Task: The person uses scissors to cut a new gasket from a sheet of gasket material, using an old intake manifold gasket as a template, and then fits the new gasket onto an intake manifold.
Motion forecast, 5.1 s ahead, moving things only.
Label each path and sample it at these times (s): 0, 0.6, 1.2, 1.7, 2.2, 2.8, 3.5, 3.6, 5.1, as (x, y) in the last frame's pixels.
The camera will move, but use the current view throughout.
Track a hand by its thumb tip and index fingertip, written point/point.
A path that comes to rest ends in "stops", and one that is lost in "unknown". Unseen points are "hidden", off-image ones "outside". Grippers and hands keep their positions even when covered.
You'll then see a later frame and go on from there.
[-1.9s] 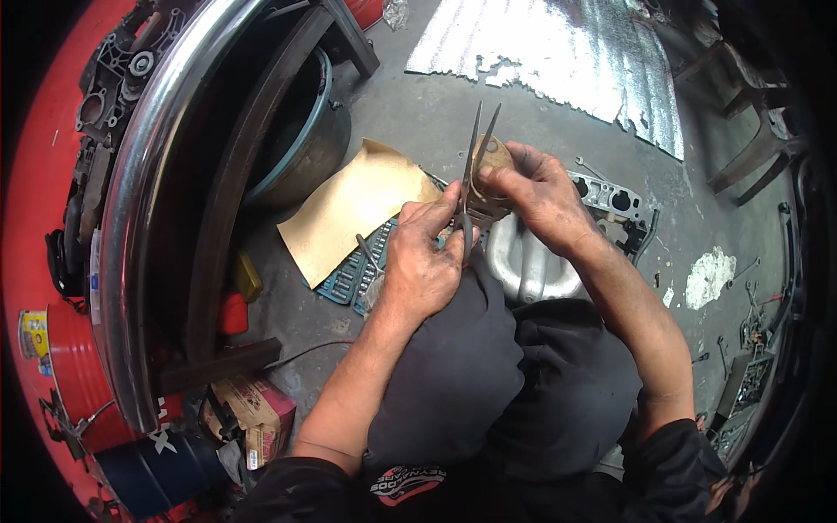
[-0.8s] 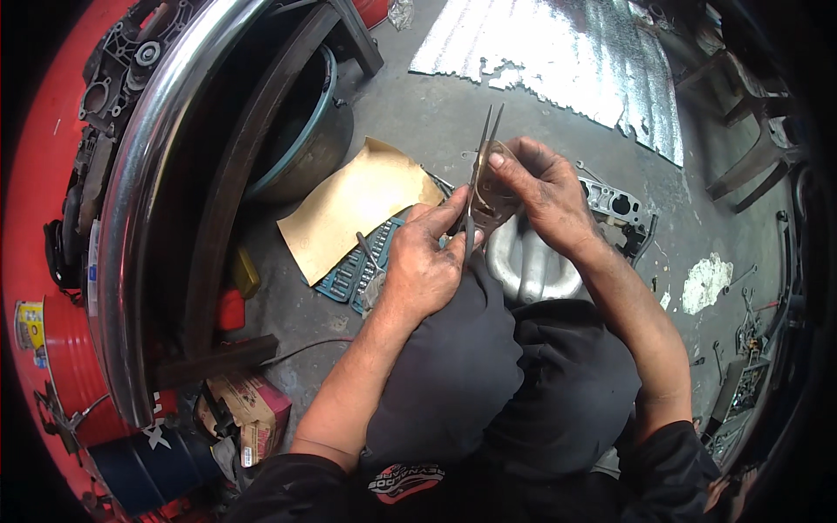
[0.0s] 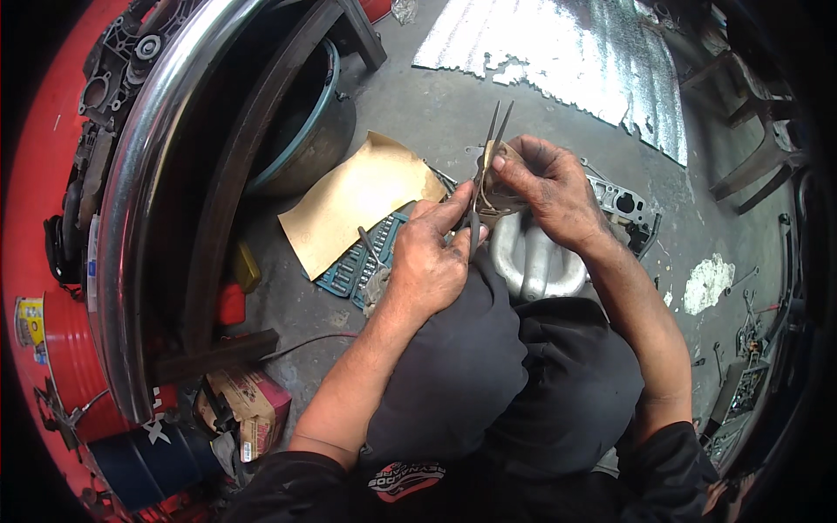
tan paper gasket with holes: (500, 182) (499, 182) (501, 182) (501, 185) (509, 195) (513, 198) (522, 200) stops
left hand: (472, 232)/(463, 184) (473, 232)/(463, 184) (473, 233)/(465, 182) (474, 234)/(464, 184) (475, 239)/(466, 189) (472, 240)/(469, 191) (471, 240)/(470, 190) (470, 239)/(470, 188) (458, 244)/(466, 190)
right hand: (498, 159)/(493, 166) (498, 166)/(501, 160) (504, 162)/(501, 174) (497, 164)/(498, 172) (507, 174)/(506, 175) (510, 179)/(511, 172) (522, 170)/(522, 168) (521, 172)/(521, 170) (521, 182)/(525, 179)

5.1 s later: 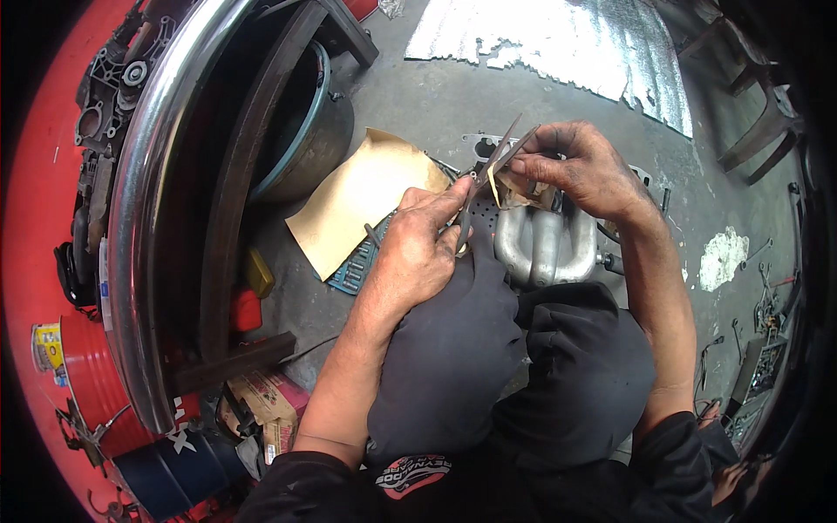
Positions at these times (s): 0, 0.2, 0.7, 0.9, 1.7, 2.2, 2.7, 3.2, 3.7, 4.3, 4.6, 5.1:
metal scissors: (479, 182) (458, 181) (475, 175) (481, 182) (483, 189) (431, 179) (429, 163) (481, 131) (463, 113) (476, 128) (471, 137) (462, 141)
tan paper gasket with holes: (522, 184) (526, 184) (529, 177) (533, 185) (534, 188) (533, 182) (505, 145) (498, 111) (519, 142) (529, 159) (528, 165) (539, 157)
left hand: (458, 234)/(462, 179) (453, 224)/(442, 181) (454, 224)/(437, 180) (456, 237)/(449, 186) (452, 239)/(451, 187) (445, 211)/(426, 176) (450, 202)/(445, 159) (494, 172)/(478, 136) (467, 153)/(476, 128) (484, 168)/(485, 147) (468, 161)/(483, 146) (464, 162)/(479, 153)
right hand: (514, 165)/(520, 162) (521, 161)/(524, 158) (523, 150)/(522, 150) (520, 169)/(518, 158) (519, 180)/(517, 164) (517, 169)/(521, 162) (567, 93)/(552, 94) (567, 103)/(546, 94) (554, 102)/(536, 105) (580, 102)/(562, 92) (560, 102)/(540, 104) (535, 153)/(524, 147)

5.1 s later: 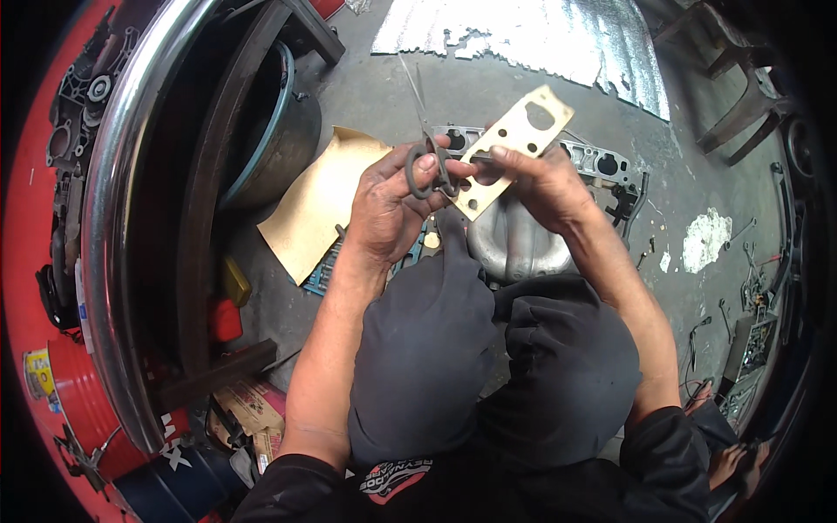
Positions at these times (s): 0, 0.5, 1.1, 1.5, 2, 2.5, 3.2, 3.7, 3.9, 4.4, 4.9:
metal scissors: (426, 133) (439, 187) (411, 161) (448, 174) (461, 169) (465, 169) (463, 165) (462, 166) (458, 163) stops
tan paper gasket with holes: (510, 146) (529, 103) (531, 66) (543, 95) (550, 101) (550, 103) (548, 105) (542, 105) (538, 106) stops
left hand: (429, 156)/(446, 145) (452, 212)/(434, 186) (438, 203)/(395, 162) (463, 213)/(426, 170) (466, 218)/(438, 173) (458, 218)/(446, 167) (457, 210)/(446, 160) (463, 209)/(444, 163) (459, 206)/(438, 159) (455, 204)/(435, 158) (455, 200)/(434, 156)
right hand: (505, 142)/(495, 137) (532, 92)/(525, 95) (520, 67)/(514, 58) (524, 105)/(530, 91) (519, 114)/(527, 90) (498, 125)/(501, 101) (491, 124)/(500, 104) (482, 127)/(491, 106) (480, 130)/(488, 108) (472, 134)/(486, 112) (471, 138)/(486, 115)

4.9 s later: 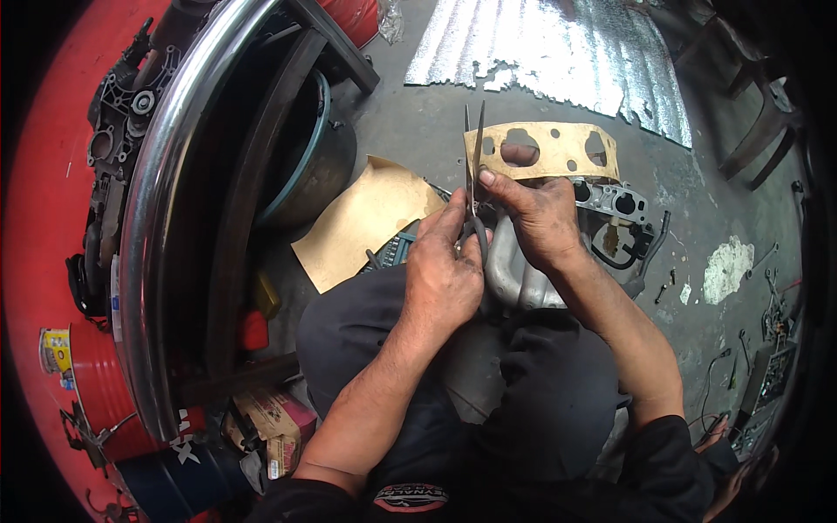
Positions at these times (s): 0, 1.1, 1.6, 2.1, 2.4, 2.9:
left hand: (471, 234)/(453, 193) (487, 233)/(472, 200) (475, 239)/(455, 200) stops
right hand: (484, 177)/(501, 154) (484, 181)/(498, 159) (487, 167)/(486, 166) (485, 169)/(483, 168) (483, 172)/(483, 171) (484, 175)/(481, 175)

